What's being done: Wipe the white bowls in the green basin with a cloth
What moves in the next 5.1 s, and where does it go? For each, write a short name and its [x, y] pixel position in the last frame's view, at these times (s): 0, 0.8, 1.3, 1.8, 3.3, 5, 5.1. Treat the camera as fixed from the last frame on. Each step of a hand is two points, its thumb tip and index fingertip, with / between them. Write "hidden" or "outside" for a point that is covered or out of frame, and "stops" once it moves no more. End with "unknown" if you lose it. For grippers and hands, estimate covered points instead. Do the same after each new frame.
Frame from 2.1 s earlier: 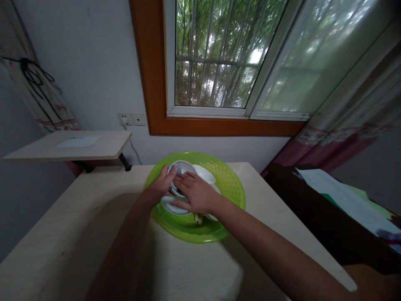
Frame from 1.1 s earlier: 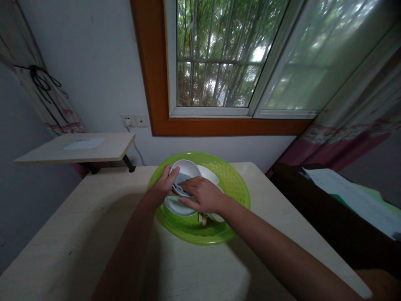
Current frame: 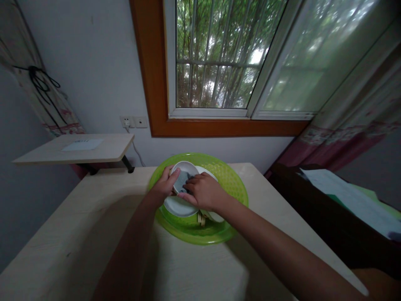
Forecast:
gray-blue cloth: [182, 181] [181, 180] [183, 184] [185, 181] [184, 178] [170, 179] [169, 177]
left hand: [180, 168]/[179, 168] [178, 167]/[178, 167] [176, 166]/[177, 168] [179, 170]/[180, 171] [174, 165]/[175, 168] [164, 162]/[174, 167] [163, 161]/[175, 170]
right hand: [178, 196]/[188, 192] [172, 211]/[172, 181] [180, 211]/[186, 196] [196, 203]/[189, 187] [194, 187]/[187, 180] [172, 214]/[160, 190] [172, 220]/[160, 189]

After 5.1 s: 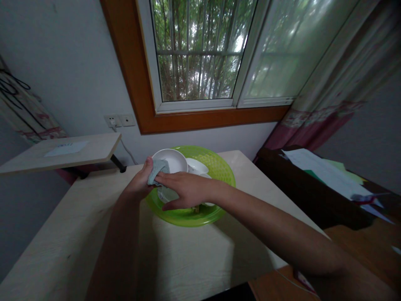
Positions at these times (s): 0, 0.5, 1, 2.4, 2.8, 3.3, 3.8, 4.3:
gray-blue cloth: [159, 171] [164, 172] [169, 167] [168, 174] [167, 173] [168, 174] [178, 164] [170, 172]
left hand: [151, 156]/[165, 164] [156, 160]/[164, 160] [159, 158]/[162, 155] [158, 158]/[162, 156] [160, 159]/[165, 157] [160, 158]/[161, 157] stops
right hand: [164, 209]/[151, 183] [165, 195]/[158, 174] [169, 190]/[174, 170] [176, 200]/[168, 186] [170, 191]/[156, 169] [174, 192]/[162, 179] [184, 178]/[179, 174] [169, 194]/[160, 179]

